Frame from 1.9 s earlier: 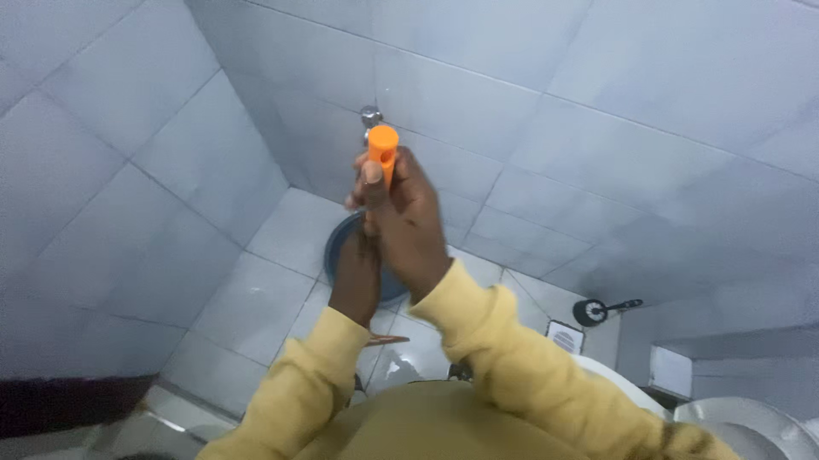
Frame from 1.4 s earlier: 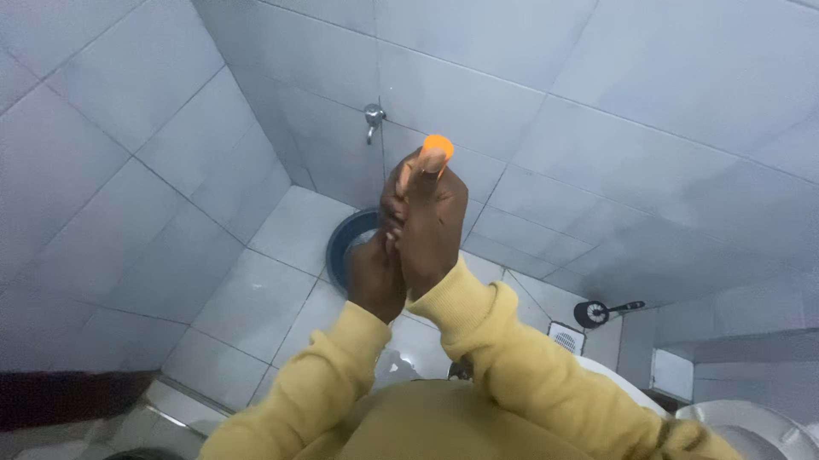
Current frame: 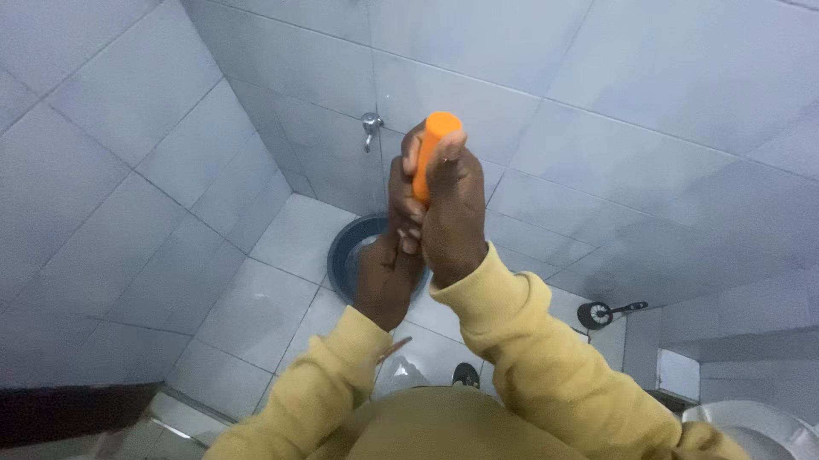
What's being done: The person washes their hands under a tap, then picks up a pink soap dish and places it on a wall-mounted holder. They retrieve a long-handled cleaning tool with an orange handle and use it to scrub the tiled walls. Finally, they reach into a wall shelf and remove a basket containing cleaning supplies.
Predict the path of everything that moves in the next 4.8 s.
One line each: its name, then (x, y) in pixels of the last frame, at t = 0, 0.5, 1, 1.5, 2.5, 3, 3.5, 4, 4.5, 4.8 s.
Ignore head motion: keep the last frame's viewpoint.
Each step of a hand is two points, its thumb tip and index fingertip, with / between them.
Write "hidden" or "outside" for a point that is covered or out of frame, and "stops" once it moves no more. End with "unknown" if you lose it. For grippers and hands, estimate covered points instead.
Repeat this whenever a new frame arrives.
long-handled orange and gray squeegee: (422, 192) (418, 228) (423, 247) (421, 244) (420, 245) (420, 243) (420, 244) (406, 280) (367, 294) (350, 290)
left hand: (410, 237)/(419, 247) (420, 238)/(426, 249) (428, 253)/(423, 280) (430, 251)/(416, 283) (449, 250)/(439, 257) (433, 238)/(434, 245) (435, 245)/(434, 248) (439, 279)/(426, 277) (445, 293)/(419, 292) (415, 298)/(389, 290)
right hand: (467, 139)/(412, 172) (513, 111)/(440, 148) (541, 127)/(462, 187) (550, 126)/(470, 192) (452, 139)/(454, 179) (442, 139)/(455, 192) (442, 144)/(456, 186) (484, 208)/(495, 228) (461, 295)/(470, 273) (471, 292)/(474, 268)

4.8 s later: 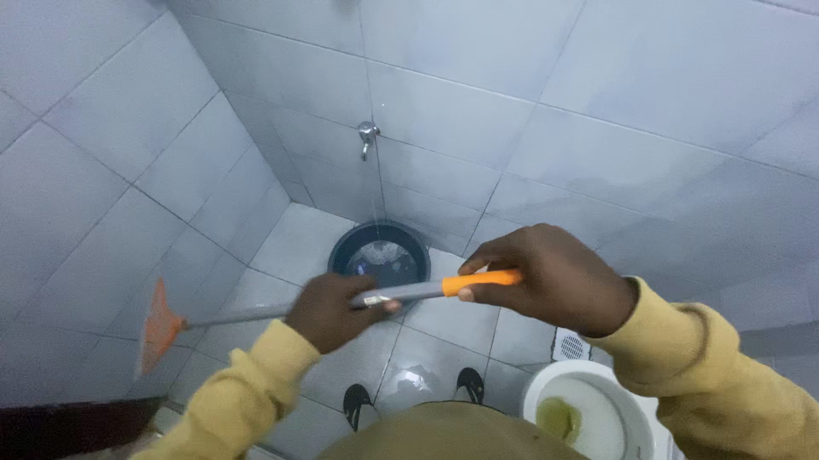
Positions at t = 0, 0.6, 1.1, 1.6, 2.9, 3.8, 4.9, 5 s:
long-handled orange and gray squeegee: (333, 305) (316, 296) (296, 276) (305, 280) (329, 275) (341, 274) (351, 299) (350, 300)
left hand: (401, 308)/(374, 301) (383, 316)/(342, 311) (383, 325)/(333, 304) (357, 269)/(339, 286) (252, 240)/(288, 249) (276, 245)/(311, 253) (320, 293)/(339, 289) (322, 294)/(340, 290)
right hand: (456, 302)/(459, 276) (478, 317)/(487, 293) (493, 332)/(499, 333) (470, 340)/(478, 339) (468, 373)/(473, 369) (478, 353)/(477, 357) (461, 370)/(471, 350) (459, 368)/(468, 347)

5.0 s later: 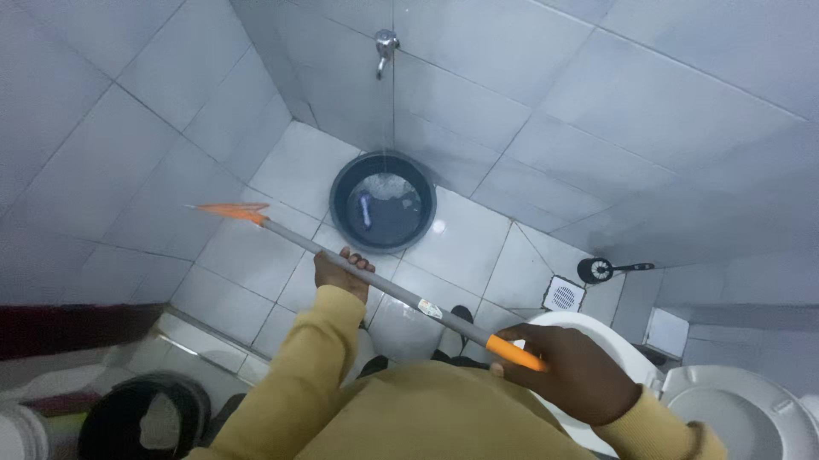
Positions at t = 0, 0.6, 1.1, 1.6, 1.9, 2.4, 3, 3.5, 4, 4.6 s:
long-handled orange and gray squeegee: (358, 272) (327, 282) (247, 284) (188, 273) (204, 262) (179, 233) (207, 189) (153, 160) (148, 117) (149, 66)
left hand: (322, 257)/(342, 254) (304, 266)/(314, 271) (262, 267)/(270, 273) (240, 252)/(250, 254) (239, 253)/(251, 250) (238, 246)/(239, 234) (249, 200)/(245, 191) (200, 178)/(204, 175) (192, 150)/(190, 138) (165, 94)/(166, 88)
right hand: (490, 371)/(496, 343) (468, 318)/(465, 300) (337, 300)/(337, 283) (180, 283)/(179, 261) (176, 273)/(182, 256) (195, 242)/(190, 226) (192, 194)/(201, 176) (145, 175)/(142, 152) (139, 128)/(147, 110) (169, 61)/(173, 49)

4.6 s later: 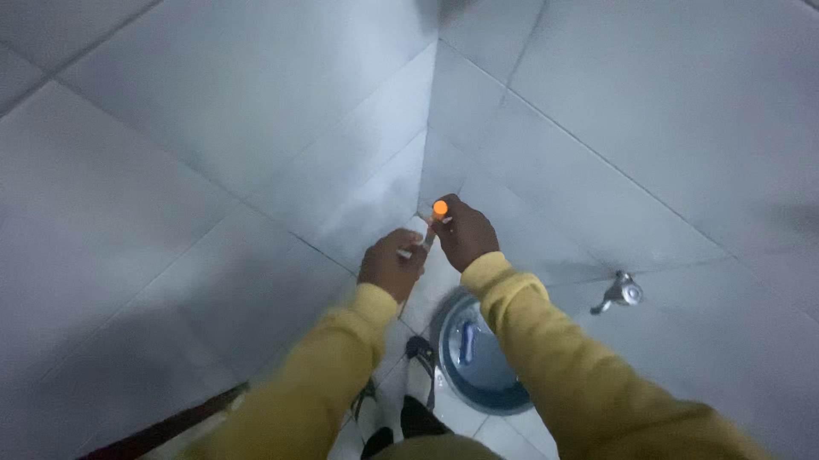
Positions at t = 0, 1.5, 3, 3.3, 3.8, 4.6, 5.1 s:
long-handled orange and gray squeegee: (429, 238) (455, 241) (430, 151) (430, 151) (430, 151) hidden hidden
left hand: (421, 254)/(421, 245) (420, 397)/(417, 388) (401, 220)/(402, 233) (466, 271)/(463, 282) (517, 403)/(509, 400) outside outside
right hand: (434, 223)/(440, 212) (473, 169)/(485, 157) (442, 234)/(437, 234) (488, 288)/(479, 288) (537, 445)/(528, 434) outside outside

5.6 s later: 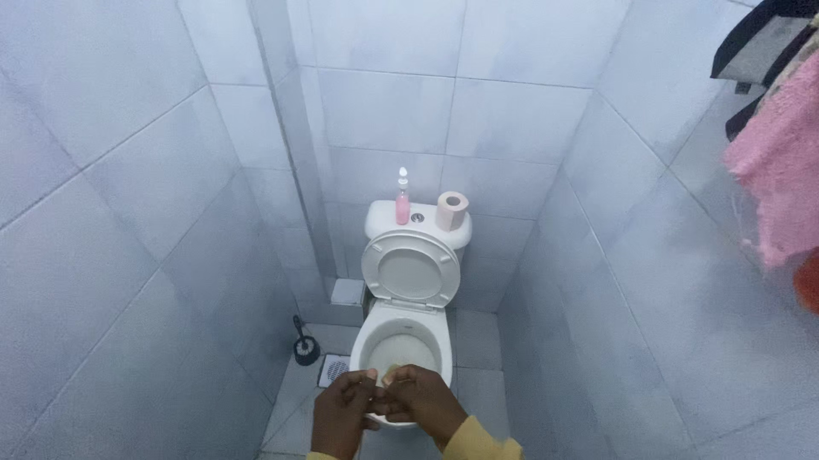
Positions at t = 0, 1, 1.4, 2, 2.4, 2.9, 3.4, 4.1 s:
left hand: (373, 374)/(375, 378) (397, 310)/(397, 310) (413, 299)/(414, 307) (403, 298)/(408, 304) (391, 301)/(396, 304) (376, 303)/(382, 304) (369, 301)/(373, 306) (366, 297)/(370, 304)
right hand: (388, 383)/(386, 384) (408, 303)/(406, 306) (424, 287)/(420, 297) (412, 292)/(410, 296) (399, 294)/(398, 297) (385, 293)/(386, 300) (374, 295)/(377, 302) (375, 294)/(373, 298)

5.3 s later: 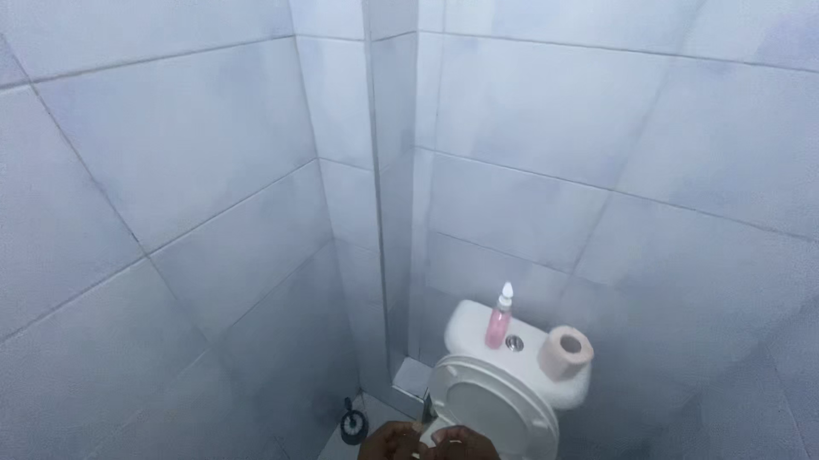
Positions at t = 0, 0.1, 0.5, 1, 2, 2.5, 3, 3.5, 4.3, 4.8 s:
left hand: (411, 428)/(413, 428) (425, 428)/(428, 419) (429, 426)/(428, 425) (416, 418)/(417, 421) (409, 386)/(415, 386) (471, 291)/(472, 293) (525, 237)/(509, 222) (543, 178)/(516, 160) (547, 154)/(522, 133) (558, 161)/(533, 145)
right hand: (430, 420)/(423, 421) (427, 422)/(418, 423) (432, 411)/(427, 414) (437, 421)/(436, 432) (445, 370)/(419, 389) (506, 283)/(473, 298) (538, 215)/(521, 222) (578, 47)/(606, 17) outside unknown

